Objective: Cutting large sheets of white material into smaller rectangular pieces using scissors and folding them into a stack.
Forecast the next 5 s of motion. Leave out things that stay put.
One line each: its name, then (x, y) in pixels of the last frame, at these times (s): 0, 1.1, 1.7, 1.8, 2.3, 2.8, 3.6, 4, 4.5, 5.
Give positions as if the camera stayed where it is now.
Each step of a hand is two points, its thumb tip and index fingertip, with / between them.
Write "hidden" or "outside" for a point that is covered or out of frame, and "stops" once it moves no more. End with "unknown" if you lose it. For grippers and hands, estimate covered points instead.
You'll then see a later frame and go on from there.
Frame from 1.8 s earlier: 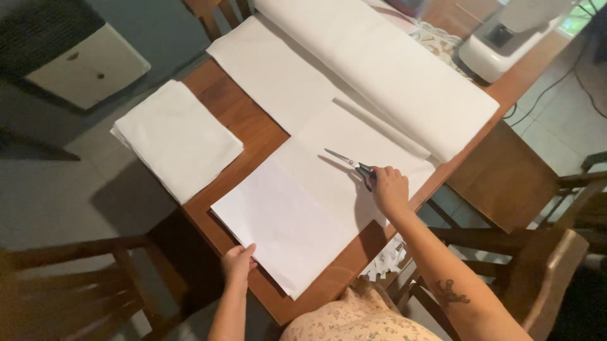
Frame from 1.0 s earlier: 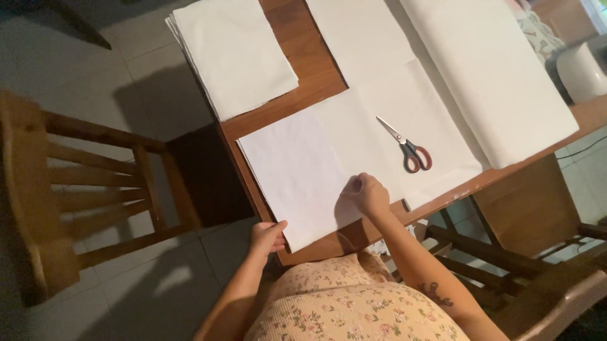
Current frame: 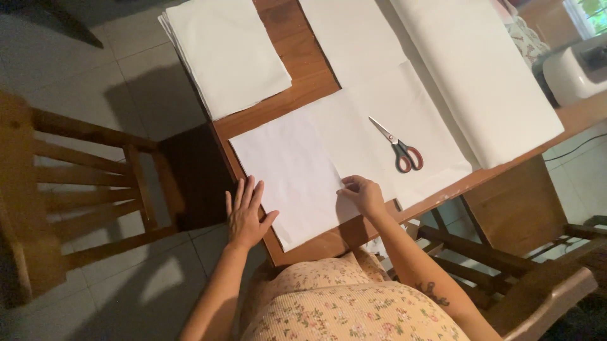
red and black scissors: (397, 146) (396, 146) (396, 145) (397, 146) (395, 242) (379, 240) (377, 237) (377, 237) (372, 234) (372, 230)
left hand: (278, 211)/(262, 181) (325, 211)/(317, 179) (334, 212)/(335, 191) (333, 211)/(336, 191) (335, 216)/(346, 198) stops
right hand: (342, 193)/(343, 183) (400, 162)/(403, 154) (407, 165)/(412, 157) (404, 167)/(411, 158) (386, 259)/(396, 269) (370, 252)/(379, 260) (365, 250)/(378, 263) (365, 250)/(379, 266) (362, 248)/(374, 261) (360, 244)/(370, 253)

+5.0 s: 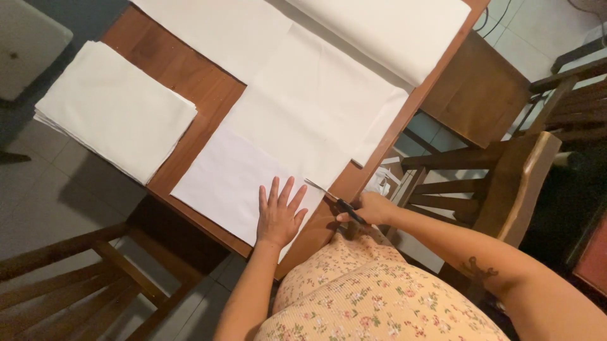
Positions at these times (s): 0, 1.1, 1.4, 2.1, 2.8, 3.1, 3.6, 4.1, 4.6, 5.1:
red and black scissors: (340, 203) (332, 197) (329, 196) (328, 195) (319, 190) (317, 188) (314, 186) (313, 185) (311, 187) (307, 183)
left hand: (307, 208)/(306, 186) (305, 208)/(307, 187) (305, 208)/(307, 186) (305, 208)/(307, 186) (306, 208)/(306, 186) (304, 208)/(305, 187) (305, 208)/(304, 187) (305, 209)/(304, 186) (333, 223)/(315, 211) (335, 216)/(324, 190)
right hand: (338, 220)/(355, 221) (332, 211)/(350, 220) (328, 207)/(345, 217) (325, 208)/(345, 219) (314, 206)/(336, 212) (318, 204)/(332, 210) (313, 200)/(324, 205) (320, 200)/(327, 203) (320, 201)/(326, 206) (313, 196)/(321, 200)

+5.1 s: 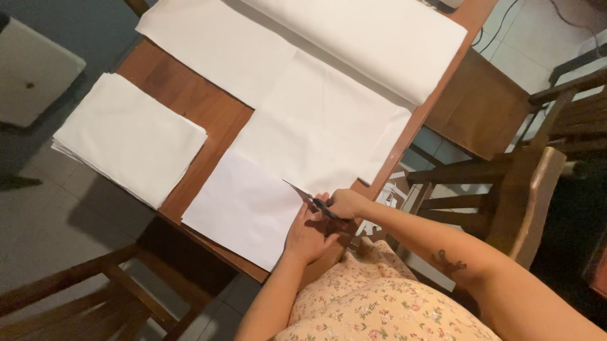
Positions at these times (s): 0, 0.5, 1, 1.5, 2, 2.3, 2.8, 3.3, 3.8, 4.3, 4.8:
red and black scissors: (316, 202) (311, 198) (304, 194) (296, 189) (286, 183) (285, 182) (278, 177) (273, 175) (266, 171) (259, 167) (253, 164)
right hand: (323, 215)/(331, 218) (311, 212)/(322, 215) (305, 207)/(319, 210) (296, 204)/(307, 207) (287, 200)/(297, 203) (288, 197)/(297, 201) (282, 192)/(291, 195) (279, 188)/(289, 198) (273, 184)/(283, 193) (264, 177)/(278, 190) (256, 175)/(270, 187)

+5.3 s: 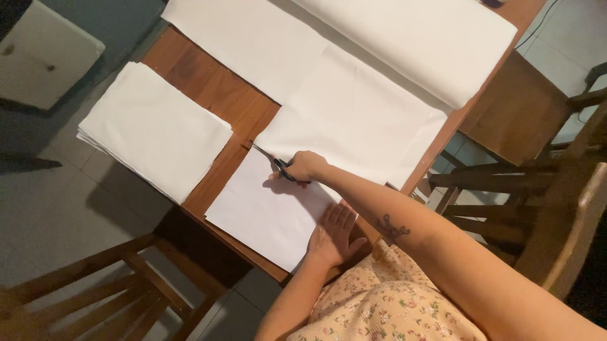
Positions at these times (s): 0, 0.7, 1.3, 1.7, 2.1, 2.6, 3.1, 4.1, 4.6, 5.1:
red and black scissors: (278, 164) (277, 161) (273, 158) (340, 140) (357, 140) (359, 143) hidden hidden hidden hidden
white paper template sheet: (273, 210) (273, 210) (273, 210) (287, 217) (290, 212) (290, 223) (337, 149) (349, 146) stops
small white fabric rectangle: hidden hidden hidden hidden hidden (249, 177) (286, 217) (243, 206) (160, 140) (163, 138)
left hand: (368, 241)/(353, 213) (366, 243)/(354, 216) (365, 241)/(353, 215) (288, 211)/(272, 195) (244, 209)/(222, 196) (229, 215)/(225, 214) (225, 196)/(210, 190) (193, 213)/(188, 220) (110, 141)/(107, 153) (150, 164)/(134, 174)
right hand: (278, 173)/(293, 187) (283, 172)/(286, 176) (275, 171)/(281, 174) (351, 161)/(356, 147) (373, 160)/(376, 140) (334, 185)/(337, 155) (367, 129)/(368, 106) (227, 154)/(231, 155) (161, 97)/(176, 92) (170, 98)/(191, 95)

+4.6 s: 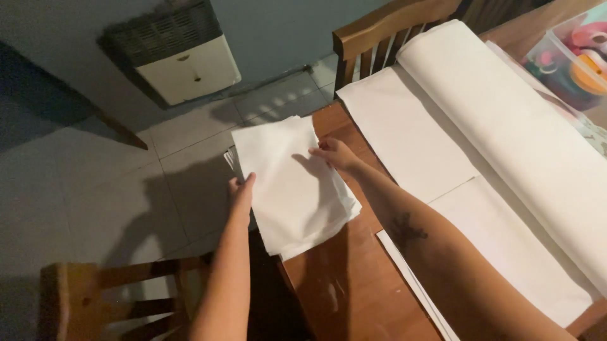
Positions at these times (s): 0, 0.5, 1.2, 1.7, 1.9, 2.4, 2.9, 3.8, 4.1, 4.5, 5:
white paper template sheet: (465, 279) (465, 279) (464, 280) (457, 278) (456, 280) (410, 309) (386, 330) (381, 324) (380, 324) (379, 325) (385, 323)
folded white fabric strip: (498, 251) (498, 251) (498, 251) (504, 258) (506, 258) (463, 277) (438, 286) (436, 280) stops
left hand: (254, 171)/(238, 177) (272, 205)/(248, 205) (369, 307)/(360, 295) (413, 276)/(390, 271) (420, 287)/(409, 289) (365, 322)/(357, 320) outside/(336, 332) outside/(340, 323) stops
right hand: (309, 152)/(317, 151) (314, 155)/(327, 158) (482, 278)/(485, 270) (511, 305)/(528, 292) (524, 294)/(524, 284) outside/(492, 331) outside/(455, 337) (460, 338)/(446, 338) outside outside outside/(472, 338)

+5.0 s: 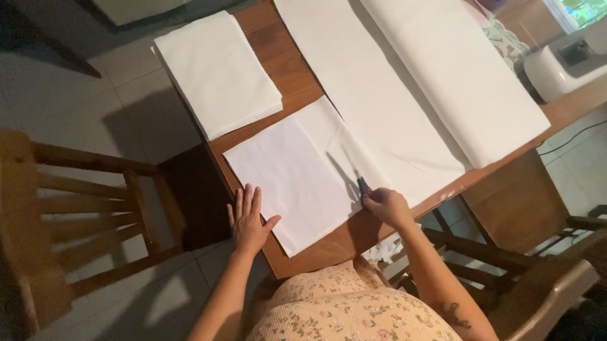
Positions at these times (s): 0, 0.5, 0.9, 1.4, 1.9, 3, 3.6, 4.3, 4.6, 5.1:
red and black scissors: (360, 182) (370, 192) (355, 190) (348, 184) (352, 183) (380, 239) (375, 233) (371, 229) (372, 228) (368, 224)
left hand: (280, 216)/(258, 189) (281, 215)/(258, 188) (285, 230)/(265, 199) (286, 230)/(265, 199) (286, 230)/(266, 199) (346, 231)/(346, 203) stops
right hand: (362, 201)/(367, 199) (359, 209)/(370, 213) (355, 209)/(360, 204) (348, 203)/(357, 195) (352, 201)/(358, 196) (378, 254)/(389, 258) (369, 248)/(383, 257) (366, 241)/(377, 251) (365, 241)/(375, 250) (360, 234)/(372, 248)

